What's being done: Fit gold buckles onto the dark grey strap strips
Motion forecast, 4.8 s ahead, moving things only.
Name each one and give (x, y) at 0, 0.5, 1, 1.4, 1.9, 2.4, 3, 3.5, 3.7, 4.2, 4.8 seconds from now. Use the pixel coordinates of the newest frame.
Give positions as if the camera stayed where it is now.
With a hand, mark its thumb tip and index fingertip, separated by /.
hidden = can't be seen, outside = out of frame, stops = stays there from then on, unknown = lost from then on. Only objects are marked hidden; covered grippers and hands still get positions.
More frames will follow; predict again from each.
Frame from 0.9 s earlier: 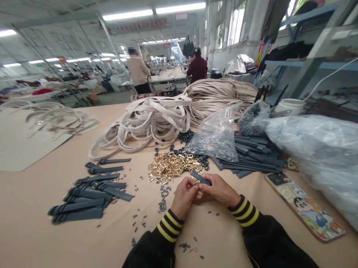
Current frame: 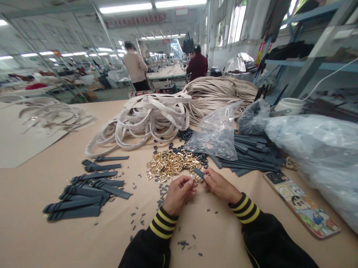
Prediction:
dark grey strap strip: (201, 175) (198, 185) (195, 186) (193, 185) (194, 183) (194, 184) (192, 184) (192, 184) (193, 183) (196, 195) (201, 192)
gold buckle: (193, 177) (188, 179) (193, 186) (196, 185) (197, 183) (200, 184) (198, 187) (197, 187) (197, 186) hidden hidden
left hand: (194, 181)/(194, 183) (188, 178)/(187, 179) (192, 184)/(192, 187) (197, 184)/(196, 186) (196, 184)/(196, 188) (194, 182)/(194, 187) (197, 185)/(195, 187) (196, 184)/(194, 186) (196, 184)/(196, 183) (196, 189)/(198, 188) (195, 187)/(193, 191)
right hand: (204, 177)/(202, 180) (200, 185)/(199, 188) (199, 186)/(198, 188) (197, 186)/(195, 183) (197, 186)/(199, 185) (198, 189)/(199, 184) (199, 189)/(200, 185) (197, 188)/(201, 184) (198, 185)/(202, 182) (198, 192)/(200, 186) (202, 199)/(199, 200)

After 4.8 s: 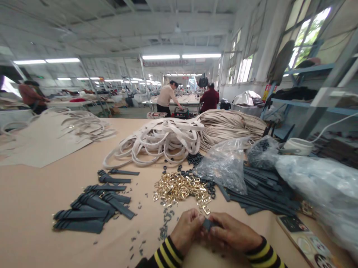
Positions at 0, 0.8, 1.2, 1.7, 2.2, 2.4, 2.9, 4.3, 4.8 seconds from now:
dark grey strap strip: (209, 225) (222, 226) (219, 222) (210, 210) (213, 210) (213, 210) (214, 215) (210, 231) (213, 234)
gold buckle: hidden (200, 221) (199, 219) (198, 212) (201, 212) (200, 213) (199, 216) hidden hidden
small dark keeper loop: hidden hidden (214, 192) (207, 210) (205, 213) (204, 214) (208, 217) (211, 231) (213, 234)
left hand: (203, 217)/(200, 223) (210, 222)/(205, 225) (207, 219)/(204, 224) (202, 211)/(199, 216) (203, 212)/(203, 221) (202, 212)/(204, 223) (206, 217)/(201, 221) (209, 228)/(206, 231) (211, 234)/(209, 233)
right hand: (210, 234)/(206, 234) (215, 202)/(218, 210) (215, 196)/(216, 197) (209, 214)/(210, 215) (205, 217)/(206, 214) (204, 218)/(205, 217) (217, 210)/(211, 205) (213, 232)/(215, 243) (214, 238)/(217, 246)

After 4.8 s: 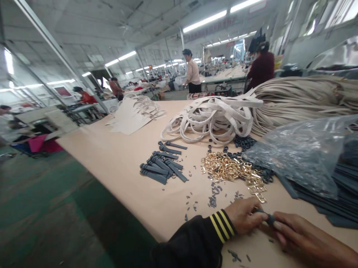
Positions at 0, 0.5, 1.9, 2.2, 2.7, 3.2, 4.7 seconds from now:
dark grey strap strip: (270, 220) (256, 218) hidden hidden hidden hidden hidden
small dark keeper loop: (270, 220) (256, 218) hidden hidden hidden hidden hidden
dark grey strap strip: hidden hidden (267, 219) (267, 218) (258, 204) (258, 203) (252, 199)
left hand: (267, 218)/(264, 216) (253, 213)/(250, 212) (269, 200)/(270, 211) (239, 179)/(238, 183) (246, 187)/(242, 189) (243, 184)/(241, 190) (240, 186)/(236, 183)
right hand: (272, 224)/(273, 232) (256, 219)/(250, 229) (279, 245)/(282, 248) (290, 248)/(292, 253) (252, 198)/(255, 202) (255, 199)/(257, 202) (255, 205)/(252, 201)

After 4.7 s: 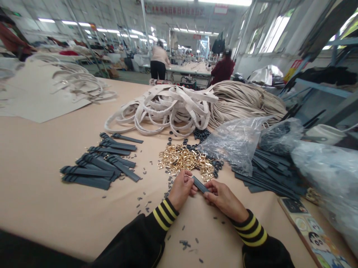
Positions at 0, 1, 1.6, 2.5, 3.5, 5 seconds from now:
dark grey strap strip: (204, 189) (211, 197) (205, 193) (214, 202) (221, 177) (208, 185)
left hand: (195, 178)/(191, 176) (193, 179)/(195, 176) (198, 179)/(195, 186) (205, 187)/(205, 189) (182, 177)/(187, 175) (204, 182)/(201, 179)
right hand: (205, 194)/(204, 191) (207, 190)/(203, 190) (205, 192)/(206, 196) (206, 188)/(205, 187) (221, 179)/(220, 183) unknown

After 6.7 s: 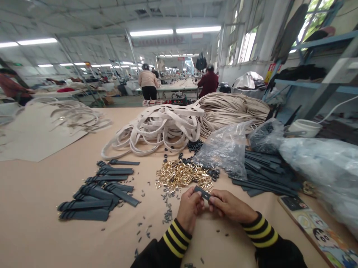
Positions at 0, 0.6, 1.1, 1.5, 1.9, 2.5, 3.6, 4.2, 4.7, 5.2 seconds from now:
dark grey strap strip: (204, 194) (216, 179) (213, 189) (211, 189) (212, 187) (211, 189) (212, 190) (206, 195) (202, 191) (201, 190)
gold buckle: hidden hidden (203, 188) (204, 196) (206, 195) (204, 201) (205, 193) (198, 189) (206, 195) (206, 193)
left hand: (203, 193)/(202, 195) (204, 191)/(206, 193) (200, 196)/(202, 194) (205, 193)/(205, 196) (206, 192)/(205, 194) (204, 195)/(205, 196) (206, 192)/(204, 194) (198, 188)/(196, 188) (207, 193)/(204, 194) (204, 191)/(204, 194)
right hand: (210, 199)/(209, 207) (220, 185)/(217, 187) (212, 194)/(212, 196) (209, 196)/(210, 198) (208, 194)/(210, 195) (206, 197)/(208, 198) (207, 194)/(207, 196) (210, 198)/(207, 200) (206, 196)/(207, 193) (207, 196)/(209, 193)

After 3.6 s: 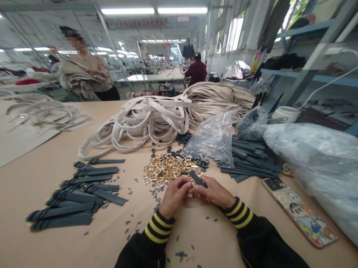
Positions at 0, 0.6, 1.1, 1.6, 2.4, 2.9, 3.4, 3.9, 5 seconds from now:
dark grey strap strip: (200, 180) (194, 186) (190, 183) (189, 181) (189, 186) (195, 193) (201, 202) (199, 192) (192, 187)
left hand: (194, 184)/(192, 185) (186, 180)/(184, 180) (194, 184)/(192, 185) (192, 183)/(192, 186) (192, 191)/(192, 189) unknown

